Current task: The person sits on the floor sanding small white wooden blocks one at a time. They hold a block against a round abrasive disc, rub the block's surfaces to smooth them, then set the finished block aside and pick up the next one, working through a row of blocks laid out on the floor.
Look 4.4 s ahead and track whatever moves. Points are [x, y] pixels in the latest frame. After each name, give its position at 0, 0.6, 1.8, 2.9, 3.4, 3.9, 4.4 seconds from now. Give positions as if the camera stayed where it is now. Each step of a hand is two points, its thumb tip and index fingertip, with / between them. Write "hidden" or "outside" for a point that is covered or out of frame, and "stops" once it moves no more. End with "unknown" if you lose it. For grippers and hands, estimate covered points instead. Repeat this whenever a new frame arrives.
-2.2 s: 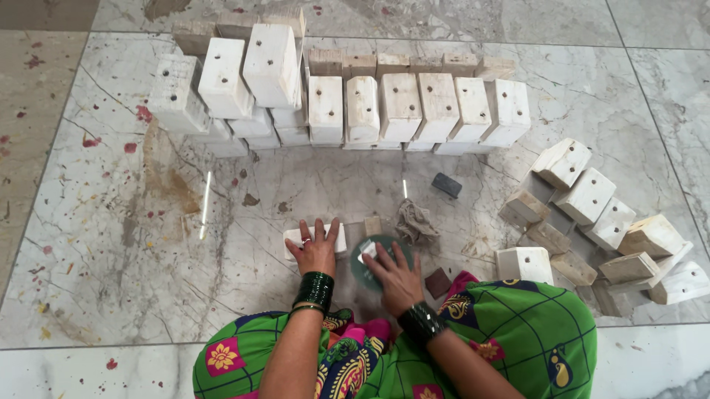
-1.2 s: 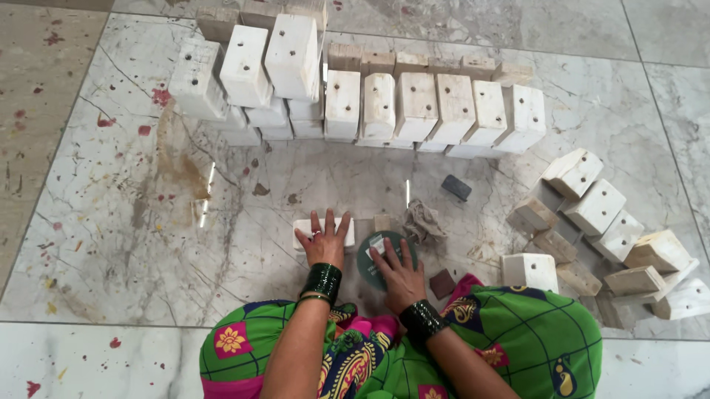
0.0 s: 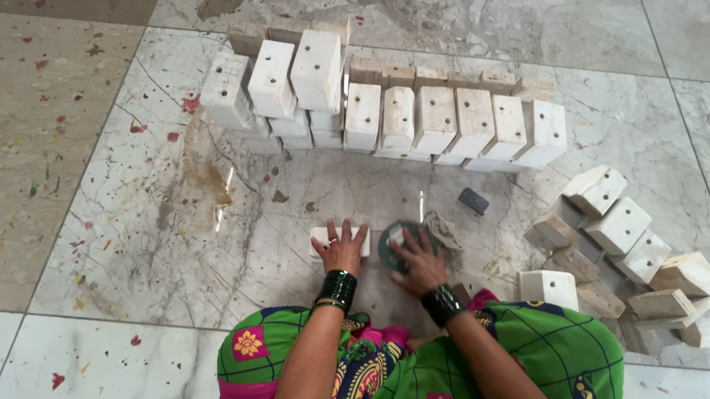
round green-backed abrasive disc: [407, 247] [410, 263] [408, 263] [409, 253] [406, 245] stops
left hand: [353, 248]/[365, 223] [354, 255]/[364, 227] [375, 268]/[368, 227] [375, 260]/[373, 226] stops
right hand: [390, 278]/[390, 242] [398, 296]/[392, 260] [393, 291]/[391, 256] [391, 282]/[391, 250] [388, 274]/[388, 245] [387, 268]/[390, 239] [385, 267]/[388, 236]

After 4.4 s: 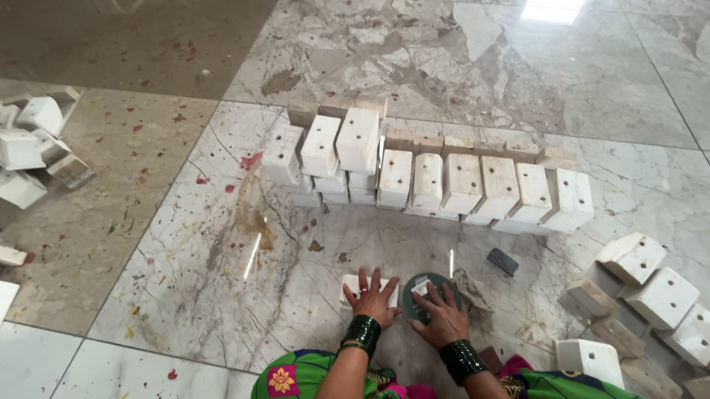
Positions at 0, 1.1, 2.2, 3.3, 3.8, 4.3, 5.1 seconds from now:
round green-backed abrasive disc: [432, 300] [428, 312] [422, 333] [422, 324] [421, 336] [422, 341] [420, 314]
white wooden block on a flat base with a tan end piece: [386, 293] [386, 291] [377, 300] stops
right hand: [411, 326]/[414, 294] [429, 345]/[407, 306] [417, 374]/[403, 329] [424, 359]/[402, 319] [417, 373]/[399, 329] [412, 377]/[399, 336] [414, 341]/[397, 307]

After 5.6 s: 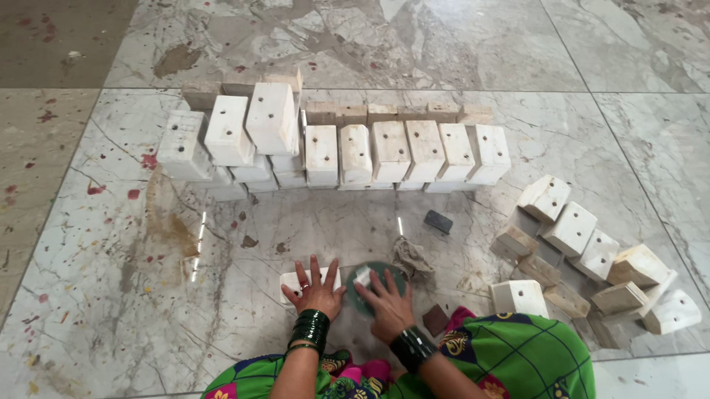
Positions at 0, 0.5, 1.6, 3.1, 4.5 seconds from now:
round green-backed abrasive disc: [376, 288] [374, 296] [374, 288] [381, 286] [388, 277]
left hand: [344, 289]/[336, 260] [340, 288]/[333, 257] [340, 296]/[330, 257] [339, 313]/[335, 260] [331, 318]/[332, 261]
right hand: [376, 320]/[355, 283] [377, 330]/[355, 293] [377, 321]/[356, 286] [386, 315]/[361, 283] [389, 292]/[389, 283]

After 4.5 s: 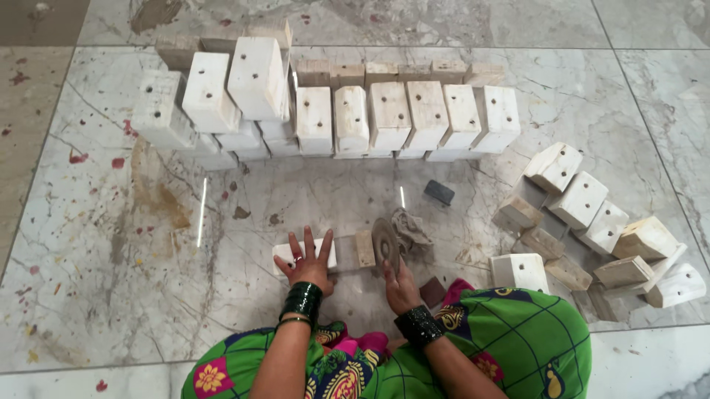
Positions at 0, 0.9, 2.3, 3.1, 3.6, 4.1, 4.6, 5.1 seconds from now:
left hand: [329, 287]/[330, 231] [328, 288]/[331, 232] [334, 277]/[333, 225] [326, 279]/[332, 227] [325, 276]/[334, 226] [333, 272]/[335, 223] [327, 273]/[336, 222] [333, 271]/[337, 222]
right hand: [387, 262]/[387, 253] [381, 260]/[385, 243] [376, 252]/[377, 254] [375, 253]/[378, 245] [375, 251]/[382, 234] [374, 250]/[373, 255] [372, 250]/[376, 241] [375, 251]/[377, 247]

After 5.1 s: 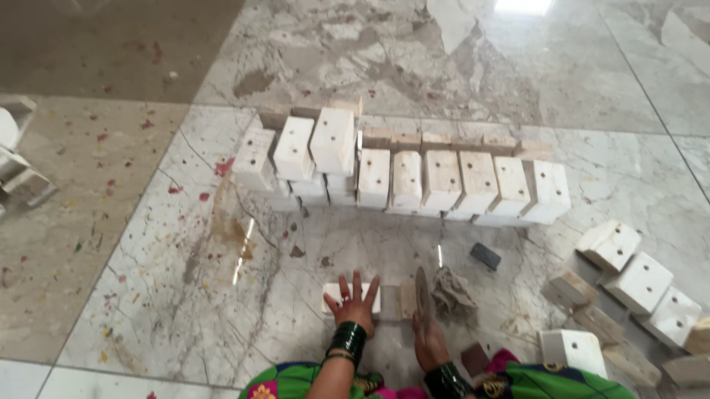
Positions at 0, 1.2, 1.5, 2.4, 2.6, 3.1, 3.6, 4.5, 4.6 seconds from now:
round green-backed abrasive disc: [423, 296] [423, 295] [425, 292] [423, 292] [423, 293] [434, 296] [437, 291] [428, 286] [427, 287]
white wooden block on a flat base with a tan end piece: [371, 298] [372, 299] [371, 297] [371, 295] [371, 295] [376, 295] [391, 322] [397, 322] [399, 319]
left hand: [367, 324]/[377, 275] [364, 312]/[380, 270] [365, 314]/[379, 272] [364, 313]/[379, 271] [361, 313]/[379, 271] [392, 312]/[372, 265] [411, 346]/[374, 296] [415, 346]/[384, 292] [415, 343]/[384, 291]
right hand: [413, 309]/[415, 305] [414, 302]/[420, 294] [416, 302]/[418, 296] [414, 303]/[415, 317] [414, 302]/[422, 293] [426, 296]/[436, 284] [431, 298]/[433, 288] [419, 295]/[418, 286] [419, 293]/[416, 289]

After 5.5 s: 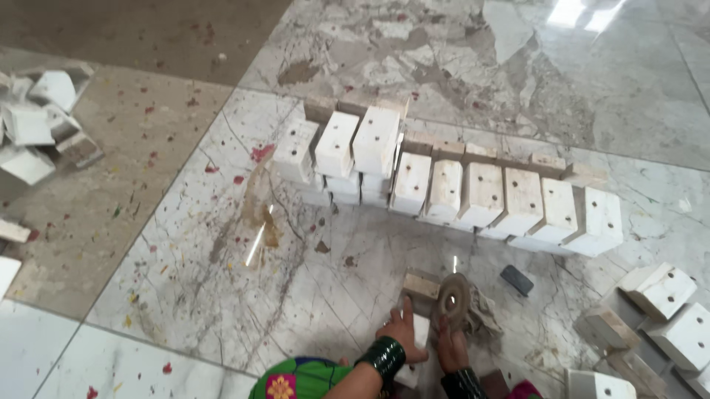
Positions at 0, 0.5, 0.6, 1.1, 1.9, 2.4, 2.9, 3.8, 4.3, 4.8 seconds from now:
round green-backed abrasive disc: [453, 301] [451, 300] [451, 302] [441, 304] [431, 300] [434, 300] [431, 304] [436, 307] [454, 304] [479, 310]
white wooden block on a flat base with a tan end piece: [415, 327] [414, 326] [413, 327] [406, 324] [396, 320] [397, 317] [396, 324] [396, 333] [390, 321] [410, 295]
left hand: [426, 355]/[403, 294] [423, 355]/[401, 293] [422, 356]/[400, 295] [417, 354]/[395, 291] [409, 341]/[391, 284] [384, 304]/[396, 271] [402, 354]/[386, 289] [402, 361]/[385, 299] [389, 350]/[383, 285] [404, 296]/[388, 275]
right hand: [442, 303]/[442, 302] [439, 306]/[433, 303] [440, 306]/[436, 300] [430, 306]/[434, 304] [419, 299]/[427, 290] [415, 289]/[435, 276] [417, 305]/[421, 299] [424, 317]/[420, 310] [447, 310]/[445, 311] [473, 313]/[475, 308]

